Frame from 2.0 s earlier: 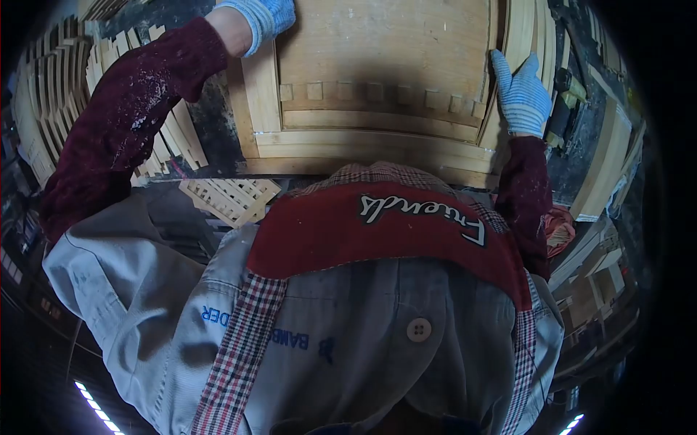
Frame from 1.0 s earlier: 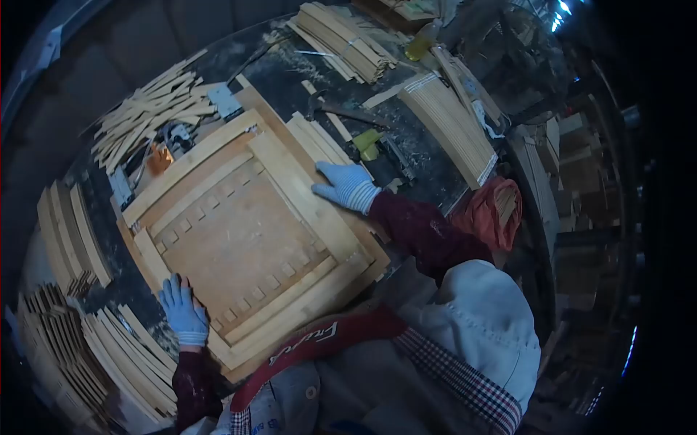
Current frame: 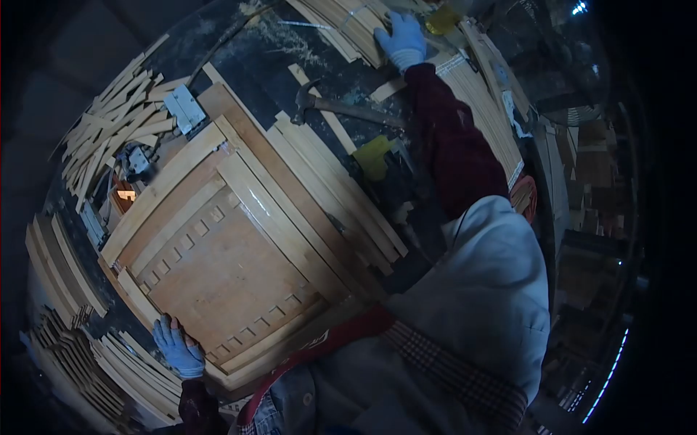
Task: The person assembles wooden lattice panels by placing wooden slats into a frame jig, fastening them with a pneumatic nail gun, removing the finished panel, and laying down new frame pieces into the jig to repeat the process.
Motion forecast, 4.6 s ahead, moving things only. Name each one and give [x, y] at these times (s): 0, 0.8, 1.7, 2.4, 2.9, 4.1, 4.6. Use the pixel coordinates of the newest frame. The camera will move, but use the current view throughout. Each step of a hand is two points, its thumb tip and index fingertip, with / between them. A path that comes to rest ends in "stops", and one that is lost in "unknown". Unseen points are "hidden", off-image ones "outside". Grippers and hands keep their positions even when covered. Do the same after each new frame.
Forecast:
bunch of thin wooden slats: [365, 16] outside [403, 36] [420, 298] [206, 356] [191, 367] [195, 361]
left hand: [185, 334]/[171, 317] [189, 328]/[173, 310] [197, 339]/[175, 319] [188, 340]/[170, 327] [217, 319]/[200, 306] [179, 328]/[176, 324] [193, 325]/[184, 319]
right hand: [373, 31]/[387, 16] [379, 26]/[390, 21] [413, 101]/[414, 82] [406, 266]/[367, 235] [236, 347]/[231, 335] [224, 346]/[223, 337] [227, 344]/[223, 332]

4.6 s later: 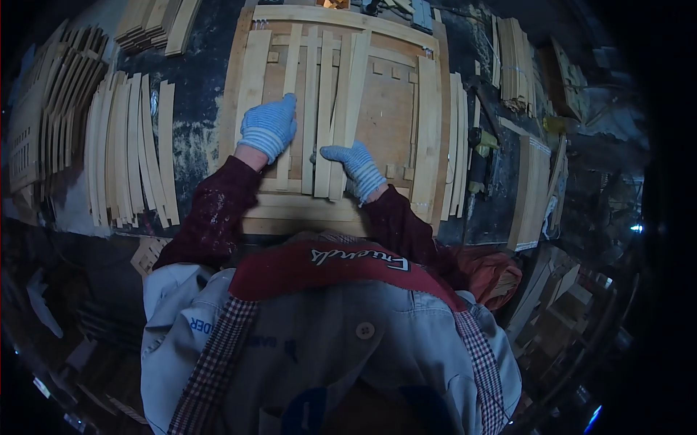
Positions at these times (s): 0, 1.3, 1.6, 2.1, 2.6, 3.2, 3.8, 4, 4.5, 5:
bunch of thin wooden slats: [339, 115] [362, 122] [369, 124] [375, 127] [369, 121] [383, 122] [393, 124] [401, 128] [402, 130] [407, 130]
thin wooden slat: hidden [342, 120] [344, 117] [339, 111] [325, 110] stops
left hand: [295, 116]/[286, 107] [319, 130]/[323, 103] [327, 127]/[331, 104] [344, 128]/[344, 109] [332, 119]/[329, 107] [352, 125]/[356, 99] [376, 137]/[377, 115] [373, 139]/[373, 116] [369, 171]/[374, 140] [371, 168]/[377, 137]
right hand: [322, 151]/[321, 143] [342, 155]/[343, 147] [364, 147]/[354, 150] [359, 157]/[356, 152] [347, 154]/[351, 145] [375, 152]/[371, 147] [386, 153]/[387, 147] [397, 154]/[394, 151] [397, 154]/[389, 151] [397, 151]/[393, 156]

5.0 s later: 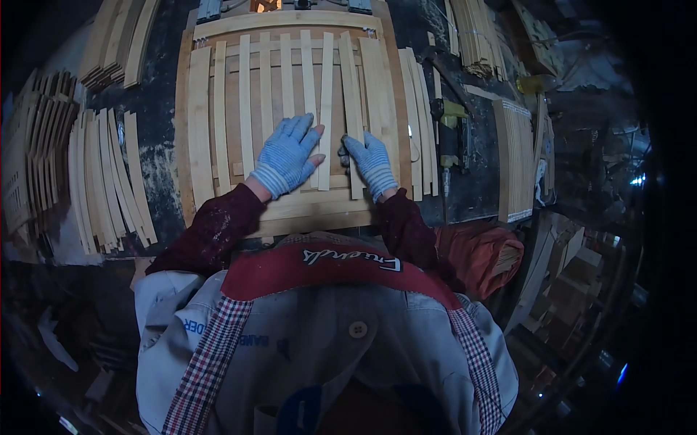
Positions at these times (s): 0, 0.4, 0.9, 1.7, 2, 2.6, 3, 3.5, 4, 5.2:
left hand: [321, 158]/[321, 126] [345, 145]/[343, 115] [338, 144]/[339, 121] [335, 162]/[335, 135] [343, 175]/[343, 144] [355, 178]/[362, 145] [266, 102]/[263, 72] [285, 140]/[291, 108] [274, 115]/[267, 97] [233, 125]/[218, 101]
right hand: [345, 136]/[344, 143] [361, 132]/[357, 140] [350, 131]/[359, 125] [341, 121]/[356, 111] [351, 113]/[360, 104] [421, 136]/[426, 126] [377, 111]/[382, 97] [344, 95]/[352, 87] [326, 94]/[335, 88] [250, 82]/[250, 70]

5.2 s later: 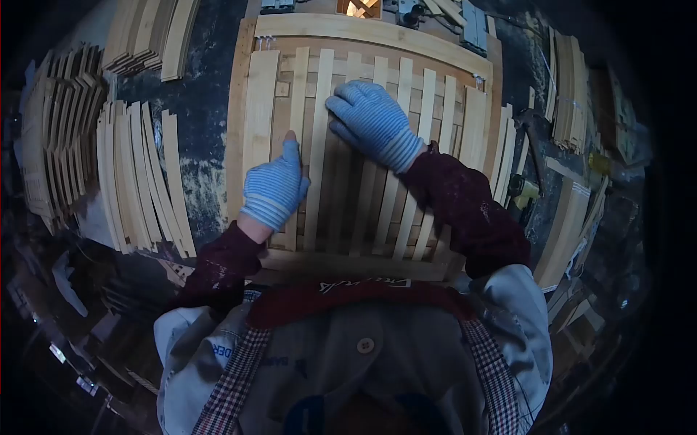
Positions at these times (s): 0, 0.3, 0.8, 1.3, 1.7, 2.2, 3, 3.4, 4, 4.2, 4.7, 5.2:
green pneumatic nail gun: [525, 196] [525, 196] [525, 196] [525, 196] [525, 196] [525, 196] [525, 196] [525, 196] [525, 196] [525, 202] [521, 194] [427, 313]
left hand: [300, 172]/[284, 135] [300, 175]/[281, 139] [314, 54]/[304, 33] [436, 18]/[421, 8] [433, 11]/[421, 2] [432, 13]/[421, 3] [431, 9]/outside [350, 134]/[340, 81] [360, 171]/[366, 135] [365, 173]/[369, 134] [373, 198]/[366, 157] [360, 317]/[358, 277]
right hand: [330, 125]/[332, 106] [292, 145]/[280, 111] [258, 179]/[233, 148] [264, 188]/[233, 151] [261, 188]/[234, 158] [366, 65]/[373, 47] [371, 64]/[376, 50] [372, 62]/[374, 37] [518, 225]/[528, 218] [514, 218]/[527, 211] [509, 213]/[533, 198] [415, 351]/[414, 302]

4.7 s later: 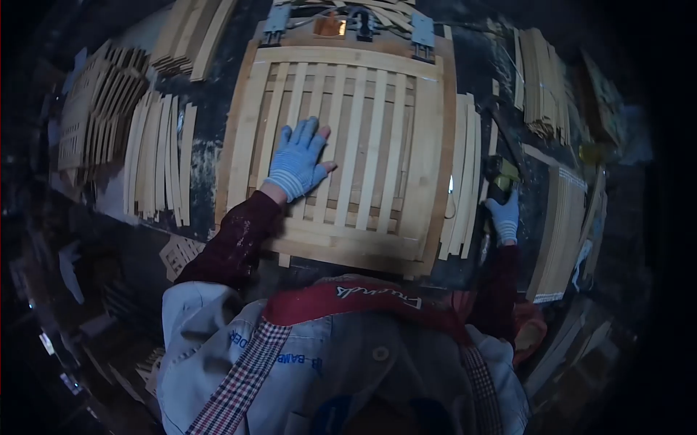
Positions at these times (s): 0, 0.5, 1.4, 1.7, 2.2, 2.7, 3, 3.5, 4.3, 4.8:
green pneumatic nail gun: [500, 182] [363, 227] [258, 231] [266, 233] [278, 242] [286, 244] [308, 253] [327, 260] [367, 271] [385, 273]
left hand: [331, 162]/[324, 126] [309, 262]/[313, 226] [255, 271]/[258, 252] [263, 275]/[267, 258] [270, 279]/[277, 260] [278, 281]/[285, 263] [291, 287]/[299, 266] [312, 294]/[316, 277] [343, 300]/[349, 280] [357, 299]/[363, 280]
right hand: [488, 200]/[513, 184] [344, 266]/[347, 218] [215, 257]/[226, 248] [216, 258]/[226, 250] [229, 263]/[243, 254] [237, 266]/[248, 262] [253, 273]/[265, 265] [276, 279]/[288, 270] [324, 292]/[331, 285] [346, 300]/[356, 285]

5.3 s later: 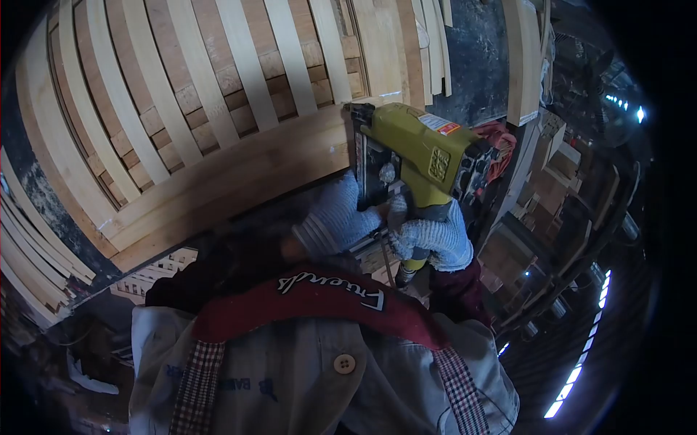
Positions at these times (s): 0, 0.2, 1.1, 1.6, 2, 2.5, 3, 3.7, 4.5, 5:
green pneumatic nail gun: [417, 161] [440, 158] [449, 154] [522, 152] [525, 155] hidden hidden hidden hidden hidden
left hand: [386, 211]/[373, 179] [408, 204]/[396, 171] [419, 196]/[411, 165] [528, 320]/[521, 285] unknown
right hand: [403, 230]/[396, 196] [422, 225]/[413, 204] [430, 211]/[423, 196] [508, 194]/[487, 174] [516, 202]/[490, 186] [586, 53]/[560, 52] unknown

